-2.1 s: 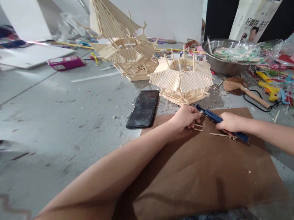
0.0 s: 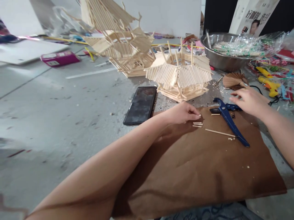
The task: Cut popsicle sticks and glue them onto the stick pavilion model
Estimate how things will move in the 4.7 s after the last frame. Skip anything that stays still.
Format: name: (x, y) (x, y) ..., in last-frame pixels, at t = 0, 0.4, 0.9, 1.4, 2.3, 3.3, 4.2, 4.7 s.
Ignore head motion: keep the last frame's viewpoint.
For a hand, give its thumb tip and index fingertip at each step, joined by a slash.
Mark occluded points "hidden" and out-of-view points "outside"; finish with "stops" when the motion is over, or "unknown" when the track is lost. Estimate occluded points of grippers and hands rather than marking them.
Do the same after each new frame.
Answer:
short wooden stick piece: (200, 116) (198, 110) (198, 103) (201, 106) (202, 109) (202, 110) (199, 118) (200, 118)
short wooden stick piece: hidden hidden (214, 95) (204, 107) (204, 109) (204, 110) hidden hidden
left hand: (200, 119)/(200, 121) (200, 115)/(199, 117) (200, 105)/(200, 107) (204, 107)/(203, 110) (205, 109)/(203, 112) (205, 110)/(203, 114) (196, 121)/(197, 125) (198, 118)/(198, 124)
right hand: (230, 98)/(230, 95) (228, 89)/(226, 90) (213, 96)/(212, 97) (201, 109)/(206, 105) (204, 111)/(198, 106) (204, 114)/(199, 108) (218, 113)/(217, 115) (216, 114)/(216, 116)

